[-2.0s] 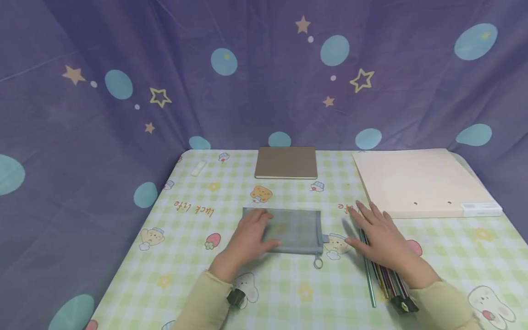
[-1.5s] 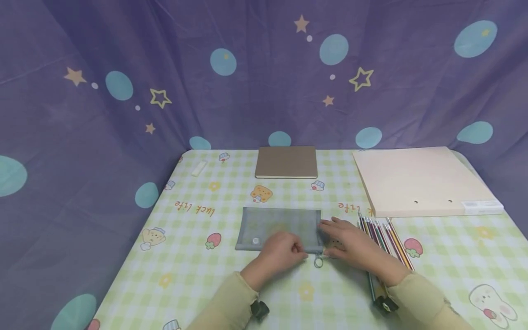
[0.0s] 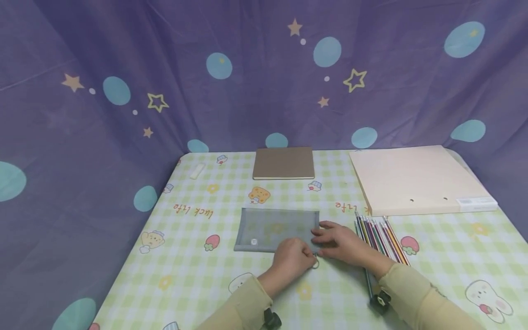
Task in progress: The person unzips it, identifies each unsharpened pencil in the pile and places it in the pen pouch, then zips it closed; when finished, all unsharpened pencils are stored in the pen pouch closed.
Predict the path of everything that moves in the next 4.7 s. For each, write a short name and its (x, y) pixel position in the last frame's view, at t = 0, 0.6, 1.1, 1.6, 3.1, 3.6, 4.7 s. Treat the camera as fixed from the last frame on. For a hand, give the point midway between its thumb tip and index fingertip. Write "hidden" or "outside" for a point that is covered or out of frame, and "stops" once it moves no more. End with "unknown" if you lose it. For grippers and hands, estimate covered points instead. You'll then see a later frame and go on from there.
left hand: (307, 262) (307, 259) (293, 257) (268, 255) (228, 253) (247, 249) (247, 246)
right hand: (309, 247) (311, 250) (312, 250) (312, 249) (313, 249) (314, 240) (315, 226)

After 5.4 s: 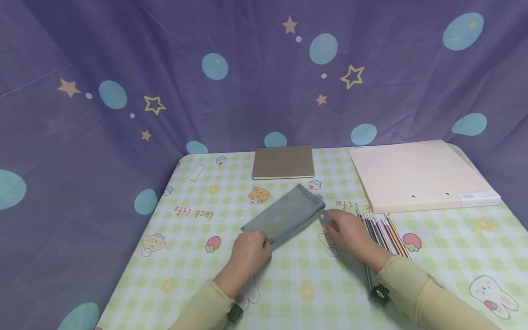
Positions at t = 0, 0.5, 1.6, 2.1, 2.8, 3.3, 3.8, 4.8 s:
gray mesh zipper pen pouch: (283, 218) (289, 223) (293, 223) (292, 224) (291, 223) (290, 224) (291, 224) hidden
left hand: (258, 247) (269, 253) (285, 252) stops
right hand: (318, 219) (318, 221) (318, 225) (312, 246) (306, 253) (334, 239) (353, 242) (362, 246)

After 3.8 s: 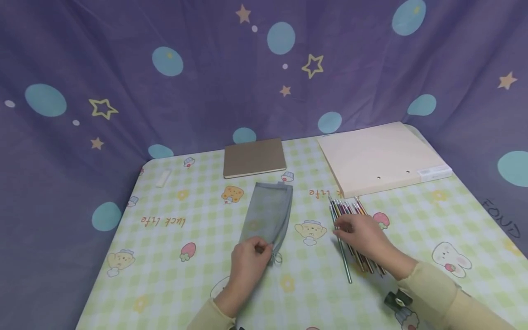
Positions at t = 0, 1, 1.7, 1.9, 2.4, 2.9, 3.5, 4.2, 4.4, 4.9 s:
right hand: (328, 230) (336, 233) (333, 239) (333, 239) (335, 240) (335, 240) (329, 239) (336, 256) (335, 258) (334, 260)

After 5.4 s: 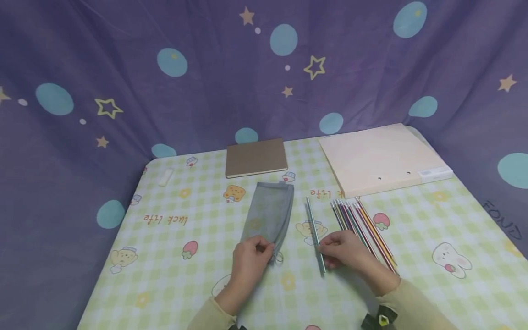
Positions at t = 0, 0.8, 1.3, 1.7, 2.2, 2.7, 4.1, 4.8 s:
green unsharpened pencil: (315, 237) (289, 225) (281, 220) (277, 220) (274, 220) (275, 220) (269, 217) (269, 216)
right hand: (312, 250) (284, 235) (276, 229) (273, 227) (272, 227) (274, 227) (277, 219) (326, 212)

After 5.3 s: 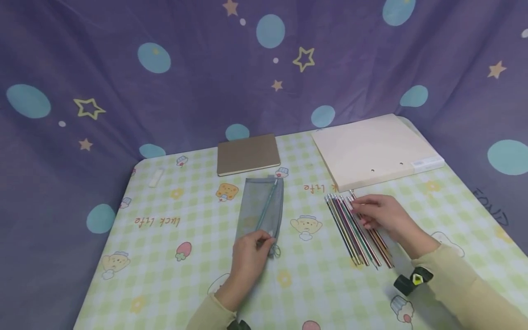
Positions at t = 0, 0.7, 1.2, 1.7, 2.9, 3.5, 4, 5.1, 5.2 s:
red striped unsharpened pencil: (368, 230) (368, 230) (368, 230) (369, 230) (350, 223) (306, 223) (289, 221) (280, 220) (280, 220)
right hand: (348, 205) (356, 221) (357, 223) (357, 224) (341, 211) (299, 212) (283, 212) (274, 211) (273, 213)

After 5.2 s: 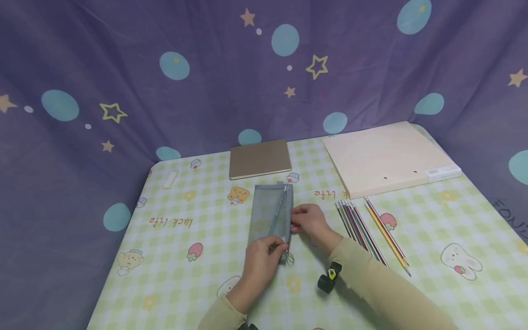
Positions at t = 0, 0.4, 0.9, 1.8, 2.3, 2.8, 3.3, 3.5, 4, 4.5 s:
red striped unsharpened pencil: (290, 225) (288, 224) (286, 222) (282, 221) (279, 222) (276, 222) (273, 221) stops
right hand: (283, 217) (283, 222) (281, 230) (278, 227) (277, 229) (275, 227) (273, 227) (272, 223) (304, 218) (335, 216)

